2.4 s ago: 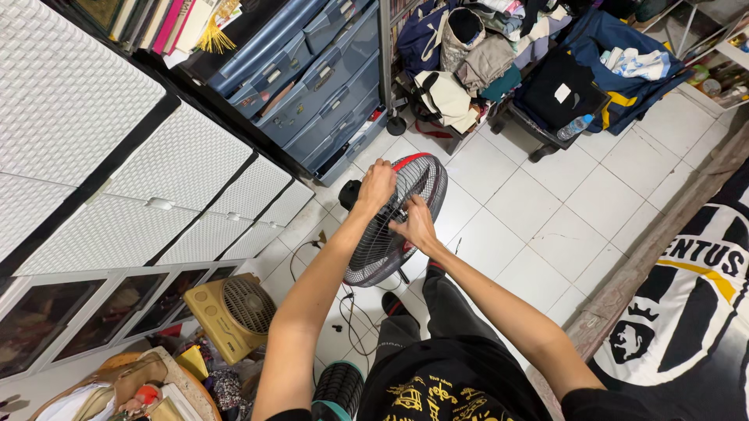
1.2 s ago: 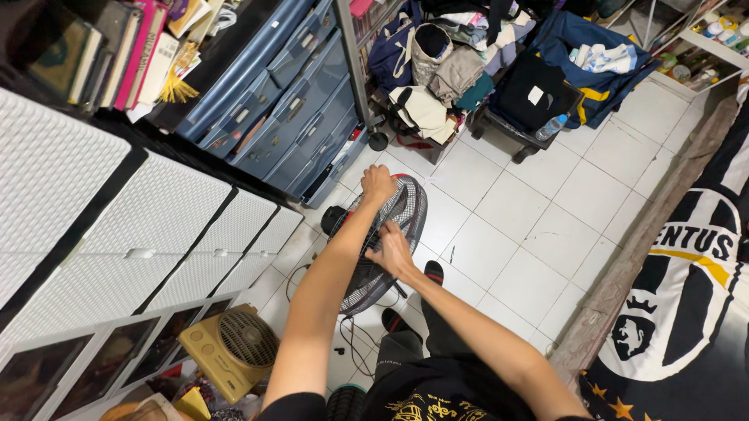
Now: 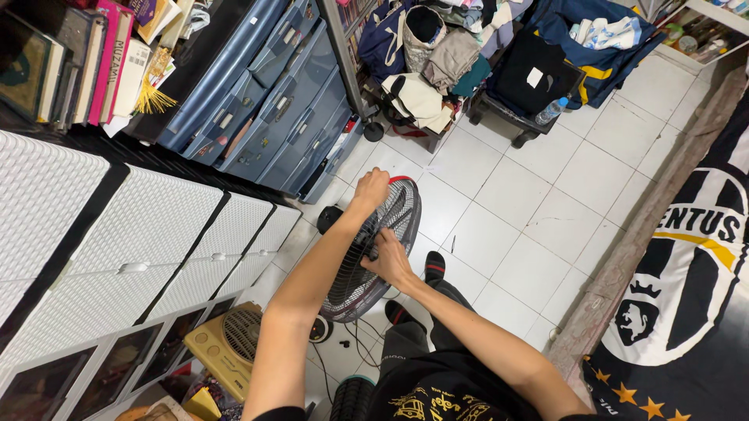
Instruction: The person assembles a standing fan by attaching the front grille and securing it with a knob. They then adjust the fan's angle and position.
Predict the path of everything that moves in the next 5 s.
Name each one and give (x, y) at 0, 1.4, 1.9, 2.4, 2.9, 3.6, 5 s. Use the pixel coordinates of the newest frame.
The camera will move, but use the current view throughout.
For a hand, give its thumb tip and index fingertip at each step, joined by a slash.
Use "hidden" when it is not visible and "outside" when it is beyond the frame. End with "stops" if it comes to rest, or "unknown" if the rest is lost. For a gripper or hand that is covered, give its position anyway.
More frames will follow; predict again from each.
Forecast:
wire fan grille with red center badge: (374, 250) (455, 276) (526, 241) (556, 236) (578, 273) (634, 296) (616, 291)
red plastic fan rim ring: (366, 243) (387, 237) (395, 264) (460, 335) (480, 300) (571, 298) (600, 307)
left hand: (383, 186)/(382, 182) (399, 198)/(401, 187) (413, 266)/(411, 260) (427, 336)/(421, 334) (480, 304)/(484, 299) (551, 282)/(557, 271) (617, 283)/(615, 282)
right hand: (365, 259)/(377, 245) (467, 282)/(476, 267) (538, 254)/(545, 236) (574, 242)/(585, 225) (605, 265)/(609, 247) (671, 284)/(664, 266) (626, 281)/(627, 260)

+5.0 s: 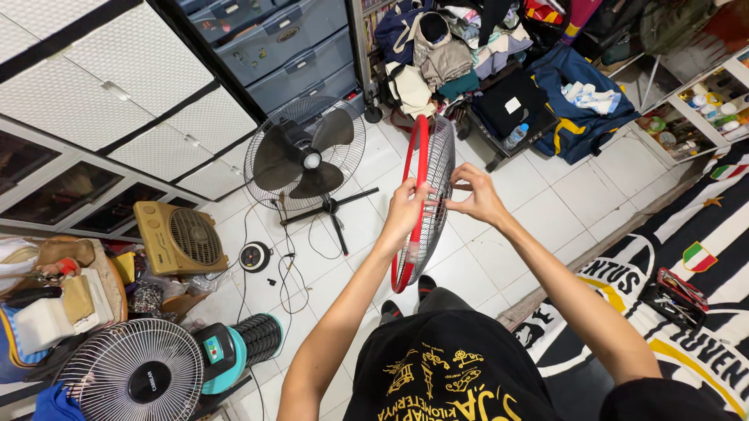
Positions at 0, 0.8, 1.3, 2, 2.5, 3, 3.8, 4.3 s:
wire fan grille with red center badge: (431, 201) (392, 217) (412, 180) (396, 204) (396, 212) (399, 224) (391, 232) (388, 235)
red plastic fan rim ring: (410, 203) (383, 198) (398, 158) (392, 197) (393, 206) (398, 222) (391, 229) (389, 234)
left hand: (425, 184)/(430, 189) (395, 195)/(399, 182) (325, 182)/(331, 156) (293, 215)/(292, 203) (292, 213)/(300, 220) (295, 228)/(302, 235) (285, 238)/(293, 245) (284, 242)/(290, 250)
right hand: (445, 201)/(451, 183) (469, 175)/(471, 168) (492, 141)/(465, 148) (496, 160)/(494, 173) (482, 166)/(485, 175) (491, 180)/(483, 189) (482, 176)/(478, 187) (479, 178)/(472, 188)

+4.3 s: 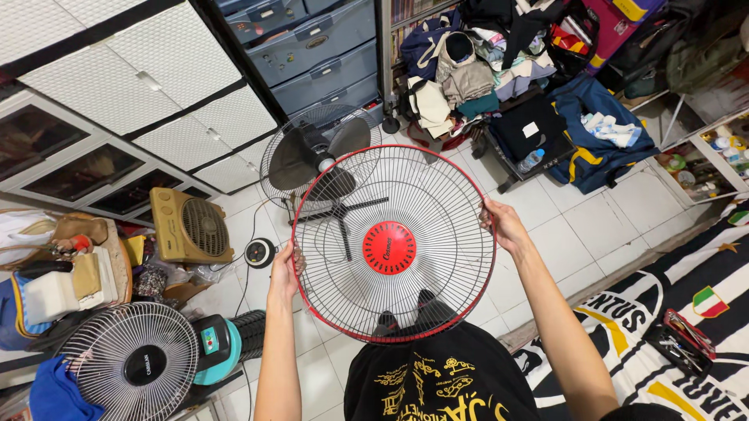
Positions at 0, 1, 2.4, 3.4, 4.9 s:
wire fan grille with red center badge: (392, 244) (391, 186) (427, 124) (420, 102) (373, 77)
red plastic fan rim ring: (393, 243) (394, 190) (420, 129) (411, 105) (362, 74)
left hand: (289, 239)/(295, 249) (294, 226)/(304, 220) (376, 218)/(345, 187) (370, 216)/(355, 201) (273, 181)/(293, 196)
right hand: (488, 198)/(481, 207) (500, 161)/(490, 169) (537, 142)/(522, 148) (544, 138)/(527, 142) (462, 189)/(462, 176)

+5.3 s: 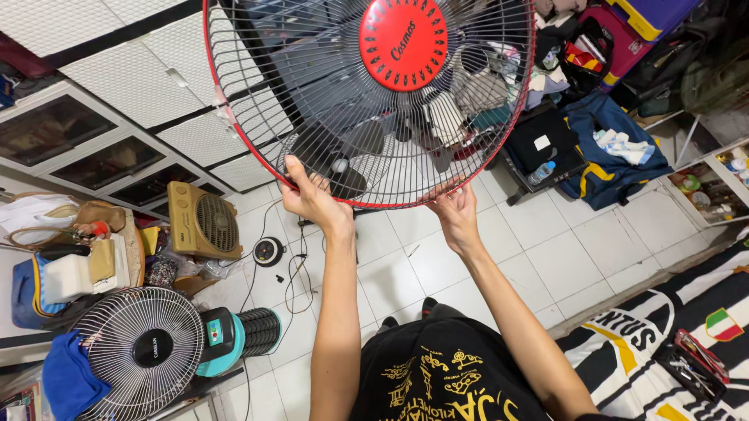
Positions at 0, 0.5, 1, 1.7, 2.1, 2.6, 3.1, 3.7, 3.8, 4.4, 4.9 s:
wire fan grille with red center badge: (382, 64) (393, 53) (409, 45) (423, 58) (430, 51) (441, 120) (399, 222) (386, 236) (384, 233) (380, 235) (376, 221)
red plastic fan rim ring: (370, 61) (388, 47) (412, 36) (419, 35) (422, 28) (434, 108) (397, 212) (384, 225) (381, 222) (377, 223) (372, 209)
left hand: (286, 158)/(303, 179) (275, 156)/(299, 177) (269, 163)/(301, 169) (275, 170)/(306, 160) (284, 161)/(308, 160) (300, 167)/(309, 186) (345, 205)/(337, 215) (320, 219)/(312, 232) (320, 219)/(312, 232) (325, 223)/(317, 234) (311, 244)/(305, 238)
right hand: (438, 193)/(447, 180) (419, 197)/(450, 170) (423, 196)/(467, 166) (449, 197)/(463, 170) (461, 181)/(467, 159) (554, 145)/(525, 145) (485, 173)/(482, 170) (461, 179)/(460, 183) (459, 180)/(456, 179) (442, 183)/(438, 178) (416, 174)/(424, 170)

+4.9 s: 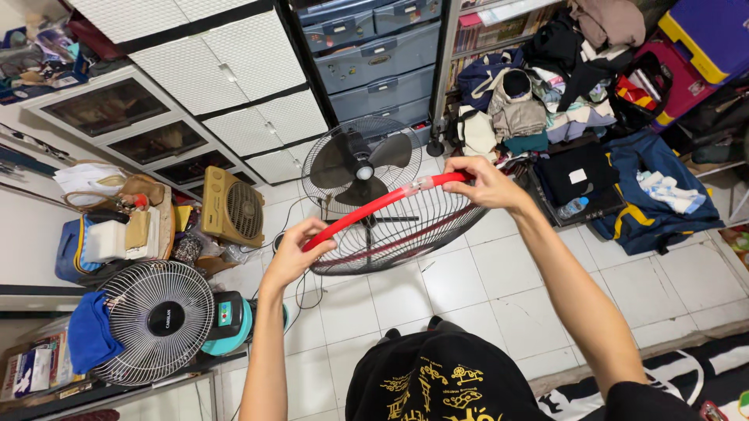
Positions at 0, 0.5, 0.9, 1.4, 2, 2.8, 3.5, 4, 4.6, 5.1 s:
wire fan grille with red center badge: (398, 229) (414, 200) (407, 204) (407, 195) (419, 210) (381, 231) (360, 248) (379, 242) (375, 199) (369, 210)
red plastic fan rim ring: (396, 218) (410, 189) (403, 195) (403, 183) (414, 200) (370, 232) (350, 248) (371, 240) (366, 190) (362, 200)
left hand: (333, 243)/(328, 237) (309, 237)/(310, 233) (307, 234)/(309, 237) (306, 229)/(300, 223) (335, 245)/(336, 243) (364, 235)/(366, 235) (356, 239)/(356, 230) (350, 301)/(345, 294) (340, 255)/(332, 236) (363, 182)/(361, 184)
right hand: (442, 188)/(450, 186) (475, 133)/(478, 134) (488, 132)/(490, 134) (499, 120)/(501, 120) (506, 132)/(503, 128) (384, 251)/(390, 231) (373, 255)/(375, 235) (393, 233)/(399, 219) (389, 200)/(398, 185) (385, 218)/(392, 202)

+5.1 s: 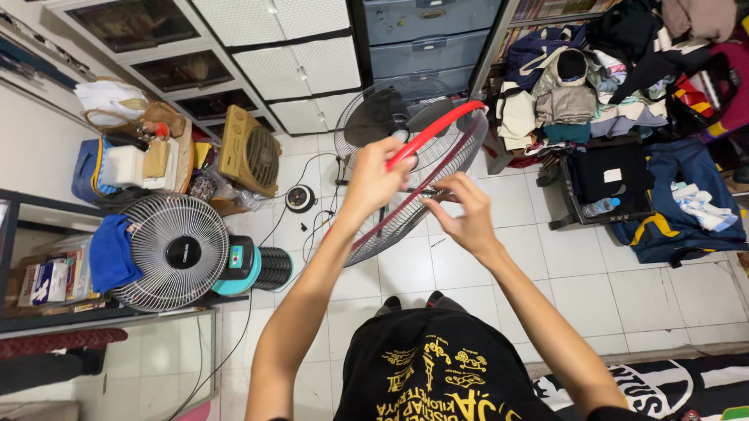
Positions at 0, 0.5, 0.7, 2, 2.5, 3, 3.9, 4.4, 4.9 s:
wire fan grille with red center badge: (415, 189) (390, 183) (383, 187) (372, 228) (368, 230) (390, 206) (402, 225) (416, 186) (390, 146)
red plastic fan rim ring: (410, 178) (383, 172) (375, 178) (373, 220) (372, 222) (390, 199) (404, 219) (412, 180) (389, 145)
left hand: (415, 158)/(412, 159) (264, 201)/(270, 199) (247, 212)/(254, 214) (256, 253)/(262, 251) (263, 262)/(266, 261) (287, 223)/(296, 231) (297, 230)/(307, 236) (325, 204)/(326, 213) (329, 159)/(327, 168)
right hand: (430, 200)/(442, 185) (501, 183)/(484, 180) (509, 183)/(494, 184) (499, 205)/(491, 201) (494, 201)/(487, 198) (500, 180)/(492, 182) (517, 209)/(509, 218) (513, 163)/(519, 158) (404, 127)/(423, 120)

